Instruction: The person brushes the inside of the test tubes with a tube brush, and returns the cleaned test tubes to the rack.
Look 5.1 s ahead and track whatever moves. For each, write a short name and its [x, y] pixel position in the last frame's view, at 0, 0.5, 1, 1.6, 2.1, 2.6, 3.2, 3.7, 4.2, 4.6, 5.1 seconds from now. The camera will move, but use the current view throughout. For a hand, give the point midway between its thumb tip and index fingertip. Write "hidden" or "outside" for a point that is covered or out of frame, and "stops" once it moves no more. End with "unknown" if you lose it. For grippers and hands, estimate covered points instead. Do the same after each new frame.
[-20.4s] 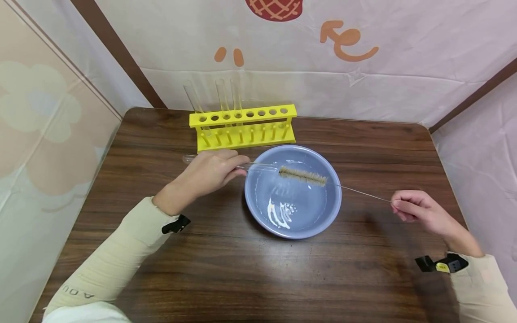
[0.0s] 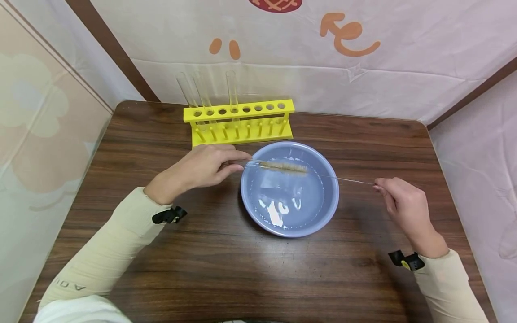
wire tube brush with tan bristles: [319, 175] [317, 177] [318, 172] [307, 171] [294, 172] [278, 175] [277, 175] [277, 174] [280, 175] [287, 178] [286, 176]
clear glass test tube: [236, 161] [236, 159] [240, 161] [245, 162] [253, 164] [263, 172] [266, 172] [264, 171] [259, 170] stops
left hand: [237, 164] [237, 162] [241, 164] [245, 164] [254, 168] [263, 176] [265, 175] [265, 174] [259, 173] stops
right hand: [365, 184] [363, 196] [363, 187] [354, 186] [340, 185] [324, 189] [323, 196] [321, 194] [329, 191] [337, 188] [329, 197]

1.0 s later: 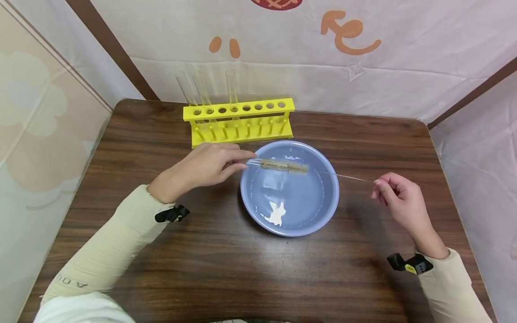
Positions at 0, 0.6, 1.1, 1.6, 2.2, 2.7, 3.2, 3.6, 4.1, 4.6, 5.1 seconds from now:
wire tube brush with tan bristles: [319, 171] [308, 170] [295, 171] [279, 174] [277, 174] [277, 173] [280, 175] [287, 178] [287, 175] [292, 172] [295, 168]
clear glass test tube: [240, 161] [245, 162] [254, 163] [263, 171] [266, 172] [265, 171] [259, 169] [259, 170] [258, 167] [258, 165] [253, 154]
left hand: [241, 163] [245, 163] [254, 167] [263, 175] [266, 175] [265, 173] [259, 172] [257, 172] [256, 171] [255, 169] [250, 158]
right hand: [364, 186] [355, 185] [341, 185] [325, 188] [324, 195] [322, 193] [329, 191] [338, 188] [330, 197] [341, 185] [340, 186]

